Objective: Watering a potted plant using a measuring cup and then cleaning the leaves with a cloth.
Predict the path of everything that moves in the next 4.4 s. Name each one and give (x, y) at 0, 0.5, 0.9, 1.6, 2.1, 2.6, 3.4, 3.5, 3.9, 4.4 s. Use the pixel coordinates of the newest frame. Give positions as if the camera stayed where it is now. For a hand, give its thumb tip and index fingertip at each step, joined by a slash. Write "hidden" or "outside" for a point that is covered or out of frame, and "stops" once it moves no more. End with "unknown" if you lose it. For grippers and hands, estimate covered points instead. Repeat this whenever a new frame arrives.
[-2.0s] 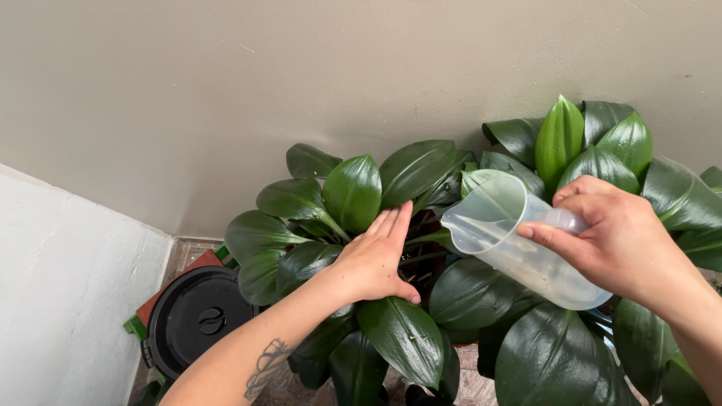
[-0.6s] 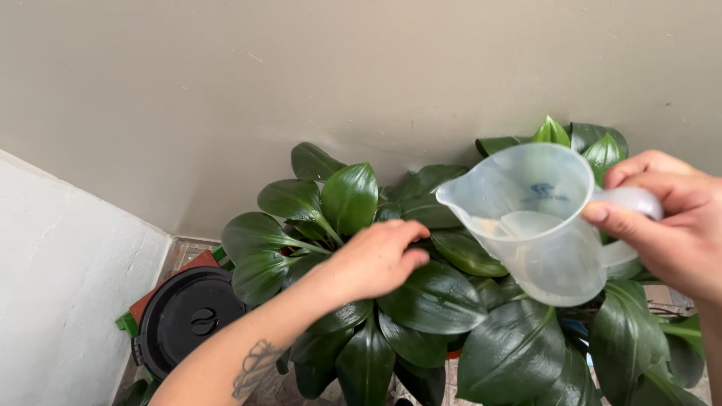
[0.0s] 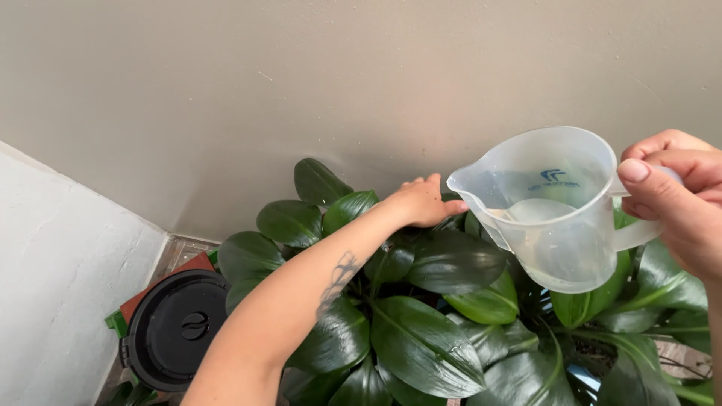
clear plastic measuring cup: (553, 209) (554, 201) (542, 199) (537, 215) (528, 221) (524, 221) (507, 234) (506, 235) (512, 241) (529, 226)
left hand: (466, 204)/(435, 179) (447, 233)/(446, 218) (422, 250)/(415, 237) (385, 206)/(389, 198) (374, 199)/(358, 186) (375, 198)/(360, 186) (375, 202)/(359, 187) (376, 202)/(359, 187) (373, 202)/(356, 186) (382, 211)/(386, 199)
right hand: (627, 169)/(636, 211) (602, 160)/(618, 197) (576, 163)/(598, 197) (557, 192)/(574, 211) (537, 202)/(567, 220) (532, 199)/(557, 218) (510, 214)/(557, 233) (508, 217)/(559, 234) (515, 223)/(558, 241) (554, 195)/(568, 217)

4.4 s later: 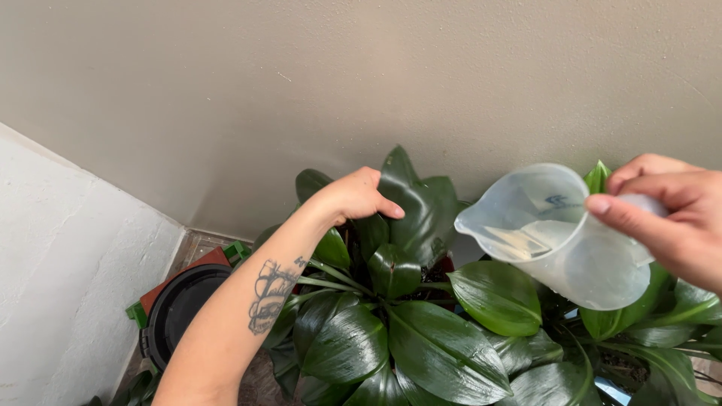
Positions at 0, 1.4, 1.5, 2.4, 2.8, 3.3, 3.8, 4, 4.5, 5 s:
clear plastic measuring cup: (561, 236) (536, 203) (539, 202) (536, 205) (543, 209) (535, 204) (575, 222) (594, 206) outside outside
left hand: (402, 215)/(406, 203) (467, 295)/(441, 275) (466, 295)/(442, 276) (452, 292)/(453, 276) (454, 297)/(460, 277) (450, 298)/(446, 282) (451, 282)/(465, 265) (444, 247)/(443, 231) (424, 195)/(426, 166) (464, 251)/(473, 223)
right hand: (590, 204)/(603, 228) (541, 177)/(567, 202) (542, 175)/(566, 200) (532, 171)/(562, 197) (541, 173)/(569, 197) (534, 166)/(566, 194) (591, 178)/(610, 205) (674, 164)/(677, 207) outside outside

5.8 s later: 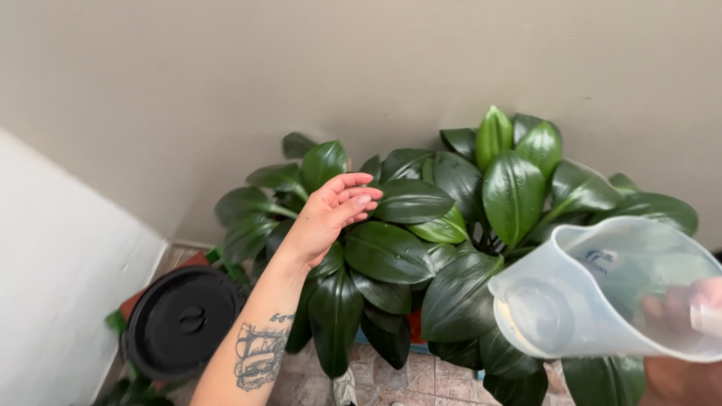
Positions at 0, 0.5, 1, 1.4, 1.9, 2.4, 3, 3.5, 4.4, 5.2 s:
clear plastic measuring cup: (604, 291) (512, 322) (342, 387) outside outside outside outside outside outside outside
orange cloth: (415, 326) (415, 326) (415, 326) (415, 326) (415, 326) (415, 326) (415, 326) (415, 326) (415, 326) (384, 334)
left hand: (366, 198)/(371, 182) (307, 297)/(311, 277) outside outside outside outside outside outside outside (370, 338)/(371, 333)
right hand: (706, 313)/(697, 312) (591, 325)/(572, 331) outside outside outside outside outside outside outside (388, 310)/(390, 303)

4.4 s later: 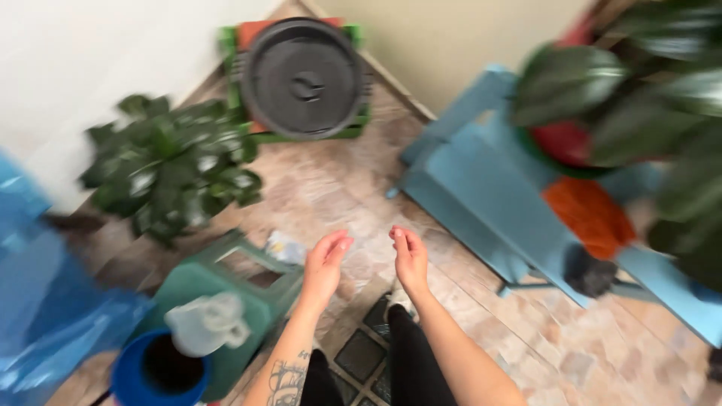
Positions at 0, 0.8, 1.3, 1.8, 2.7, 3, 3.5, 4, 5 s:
orange cloth: (589, 217) (564, 214) (547, 213) (473, 206) (442, 208) (624, 206) outside outside outside
left hand: (345, 242)/(343, 230) (576, 217)/(571, 212) (534, 210)/(524, 209) (488, 202)/(461, 216) (454, 228)/(470, 202) outside/(721, 202) outside outside outside
right hand: (398, 232)/(392, 230) (611, 206)/(610, 201) (596, 205)/(582, 200) (519, 205)/(512, 200) (507, 211)/(531, 193) (690, 327)/outside outside outside outside

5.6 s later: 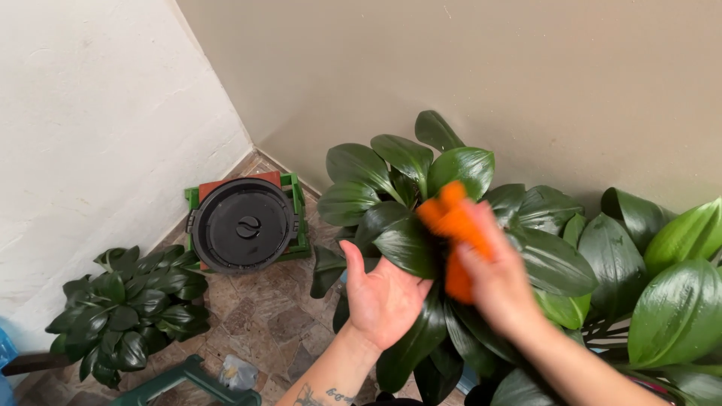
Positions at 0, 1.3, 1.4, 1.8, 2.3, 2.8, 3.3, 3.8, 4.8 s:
orange cloth: (456, 235) (399, 254) (390, 272) (462, 220) (433, 252) (473, 196) (437, 207) (401, 216) (400, 220)
left hand: (340, 242)/(423, 220) (333, 248)/(409, 232) (331, 251)/(395, 245) (329, 252)/(403, 223) (307, 248)/(386, 226) (342, 256)/(353, 242) (360, 261)/(356, 208) (333, 190)/(363, 189) (312, 221)/(390, 199)
right hand: (467, 250)/(468, 203) (402, 293)/(386, 264) (396, 309)/(378, 279) (475, 243)/(469, 206) (467, 233)/(431, 205) (500, 187)/(472, 156) (439, 203)/(430, 174) (400, 227)/(408, 191) (412, 226)/(386, 206)

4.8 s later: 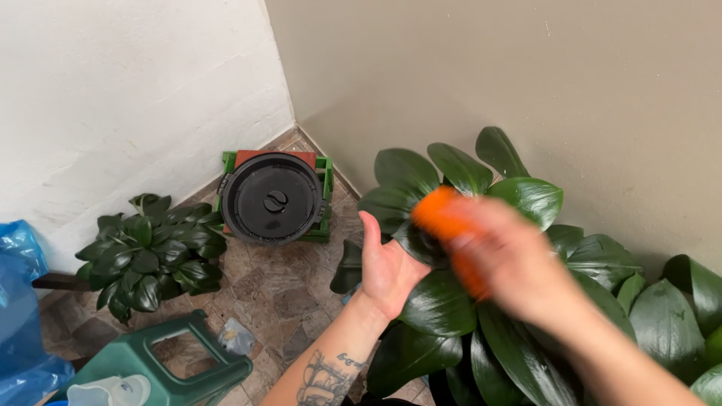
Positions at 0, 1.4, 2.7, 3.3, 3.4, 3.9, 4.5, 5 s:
orange cloth: (451, 231) (455, 343) outside (413, 385) (403, 405) outside (638, 320) (554, 305)
left hand: (358, 211)/(441, 205) (364, 345)/(373, 323) (340, 363)/(425, 348) (342, 368)/(415, 343) (338, 360)/(416, 335) (339, 362)/(410, 344) outside/(508, 380) (469, 358)/(558, 347)
right hand: (463, 240)/(440, 213) (471, 351)/(450, 307) outside outside outside outside (710, 315)/(635, 269) (572, 306)/(545, 272)

